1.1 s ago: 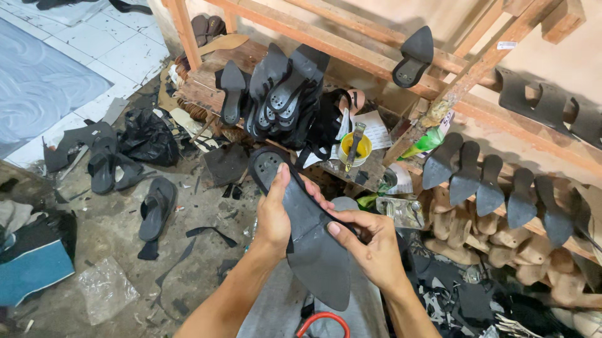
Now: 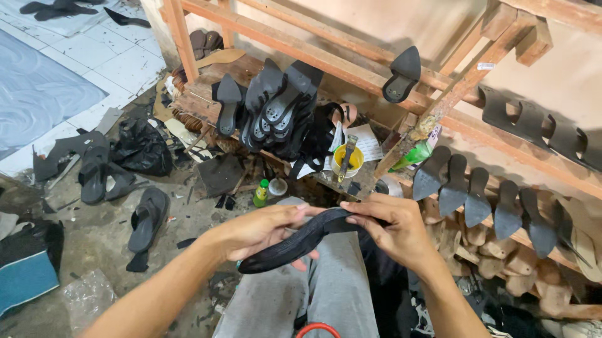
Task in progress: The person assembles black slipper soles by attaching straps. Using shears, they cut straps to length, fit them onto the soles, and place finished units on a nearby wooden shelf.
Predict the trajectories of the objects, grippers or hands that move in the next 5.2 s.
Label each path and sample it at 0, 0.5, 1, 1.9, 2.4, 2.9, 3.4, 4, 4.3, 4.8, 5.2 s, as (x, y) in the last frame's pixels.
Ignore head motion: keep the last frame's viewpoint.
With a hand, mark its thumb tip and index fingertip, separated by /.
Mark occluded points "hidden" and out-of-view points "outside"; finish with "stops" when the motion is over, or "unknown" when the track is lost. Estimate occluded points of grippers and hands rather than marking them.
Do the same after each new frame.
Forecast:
black pointed slipper sole: (299, 240) (304, 208) (269, 217) (272, 226) (271, 228) (269, 229) (269, 223) (287, 218) (310, 226) (314, 237) (322, 230)
red-handled shears: (318, 330) (318, 330) (322, 336) (332, 268) (325, 256) (321, 252) (324, 259) hidden hidden hidden hidden
black fabric strap: (362, 223) (340, 210) (363, 235) (361, 249) (356, 240) (352, 239) (335, 242) stops
left hand: (305, 210)/(326, 218) (313, 208)/(316, 197) (299, 208)/(305, 194) (301, 214)/(305, 199) (298, 217)/(303, 201) (296, 218)/(300, 205) (289, 215)/(295, 200) (292, 212)/(304, 194) (307, 224)/(318, 202) (291, 217)/(314, 217) (311, 226)/(313, 216)
right hand: (353, 221)/(347, 204) (339, 244)/(337, 221) (341, 337)/outside (316, 277)/(334, 269) (302, 267)/(334, 243) (296, 262)/(331, 243) (306, 270)/(332, 278) (311, 292)/(308, 283) (315, 233)/(317, 228) (330, 208)/(331, 205) (330, 196)/(326, 193)

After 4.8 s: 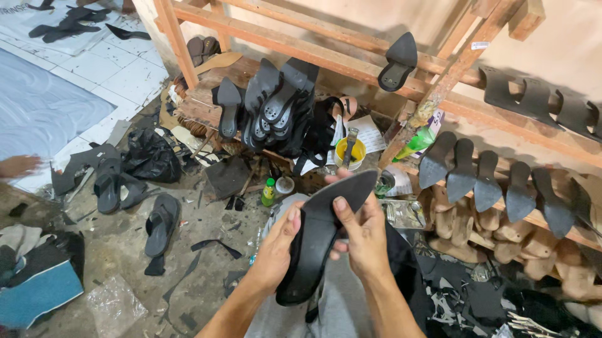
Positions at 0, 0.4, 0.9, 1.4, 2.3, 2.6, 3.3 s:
black pointed slipper sole: (318, 230) (325, 223) (308, 205) (297, 188) (304, 183) (296, 178) (288, 196)
left hand: (293, 212)/(317, 211) (314, 219)/(315, 209) (289, 198)/(298, 195) (279, 183)/(290, 184) (286, 178)/(294, 175) (277, 173)/(284, 174) (277, 217)/(279, 198)
right hand: (332, 201)/(333, 197) (330, 188)/(326, 186) (327, 192)/(321, 186) (314, 196)/(311, 184) (316, 182)/(317, 179) (308, 195)/(309, 198) (351, 187)/(348, 187)

